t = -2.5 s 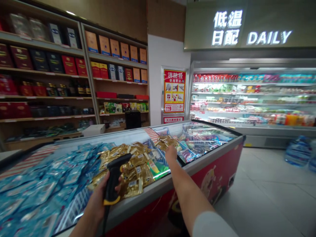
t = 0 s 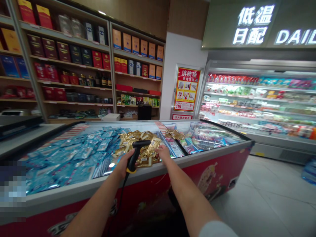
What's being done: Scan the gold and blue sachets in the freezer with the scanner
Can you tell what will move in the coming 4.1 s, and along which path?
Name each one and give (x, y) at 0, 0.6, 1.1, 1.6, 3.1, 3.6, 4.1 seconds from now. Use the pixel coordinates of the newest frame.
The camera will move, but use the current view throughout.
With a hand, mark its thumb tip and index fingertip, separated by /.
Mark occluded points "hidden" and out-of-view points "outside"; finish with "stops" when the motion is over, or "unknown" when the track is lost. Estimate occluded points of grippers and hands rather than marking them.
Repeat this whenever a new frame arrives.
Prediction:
black and yellow barcode scanner: (136, 153) (135, 153) (141, 149) (134, 149) hidden hidden (136, 151)
gold foil sachet: hidden hidden hidden hidden (175, 134) (163, 141) hidden
right hand: (155, 149)/(156, 148) (155, 149)/(157, 148) (157, 147)/(159, 145) (159, 144)/(160, 145) (171, 136)/(173, 135) (158, 143)/(162, 140) unknown

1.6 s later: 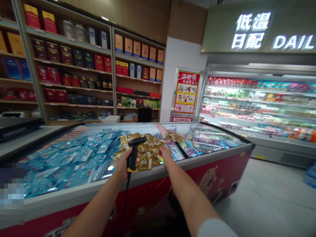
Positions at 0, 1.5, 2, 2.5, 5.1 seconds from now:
black and yellow barcode scanner: (134, 151) hidden hidden (136, 154) (129, 156)
gold foil sachet: hidden (175, 136) (163, 144) hidden hidden
right hand: (159, 147)/(160, 148) (171, 139)/(173, 137) (158, 145)/(162, 142) unknown

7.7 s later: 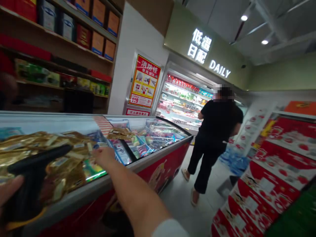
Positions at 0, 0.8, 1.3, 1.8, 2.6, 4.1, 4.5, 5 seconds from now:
gold foil sachet: hidden (121, 135) (127, 142) (114, 151) (47, 166) (44, 164) hidden hidden

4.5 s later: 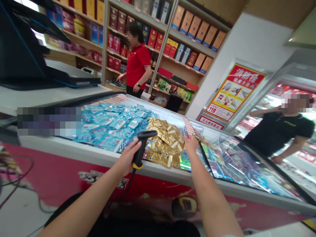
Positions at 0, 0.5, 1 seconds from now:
black and yellow barcode scanner: (141, 147) (141, 148) (139, 155)
left hand: (143, 143)/(144, 143) (143, 145)/(143, 144) (144, 151)/(144, 150)

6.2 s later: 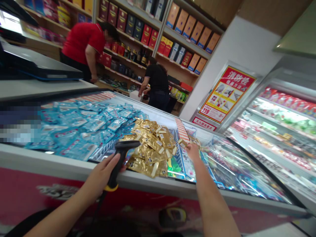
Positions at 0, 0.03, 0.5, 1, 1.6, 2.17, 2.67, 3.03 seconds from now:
black and yellow barcode scanner: (119, 162) (119, 162) (119, 164) (120, 163) (129, 166) (131, 167) (129, 170) (128, 170)
gold foil sachet: (187, 143) (187, 144) (190, 151) (179, 153) (167, 150) stops
left hand: (121, 155)/(123, 159) (122, 155)/(124, 158) (124, 158)/(127, 160) (124, 158)/(127, 156) (132, 166)/(134, 152) (134, 168)/(136, 155) (133, 171)/(135, 155) (131, 170)/(134, 154)
right hand: (186, 148)/(187, 147) (185, 149)/(187, 147) (187, 154)/(190, 151) (180, 157)/(182, 155) (170, 158)/(172, 152) stops

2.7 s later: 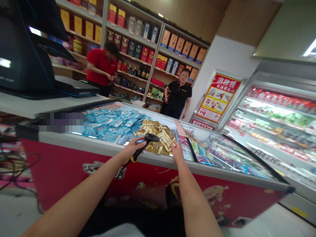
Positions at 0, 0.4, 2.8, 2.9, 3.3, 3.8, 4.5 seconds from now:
black and yellow barcode scanner: (144, 145) (143, 145) (138, 142) stops
gold foil sachet: hidden hidden hidden hidden (194, 137) (193, 138) (165, 138)
left hand: (147, 142)/(146, 138) (146, 142)/(145, 138) (140, 138)/(138, 139) (141, 137)/(140, 138) unknown

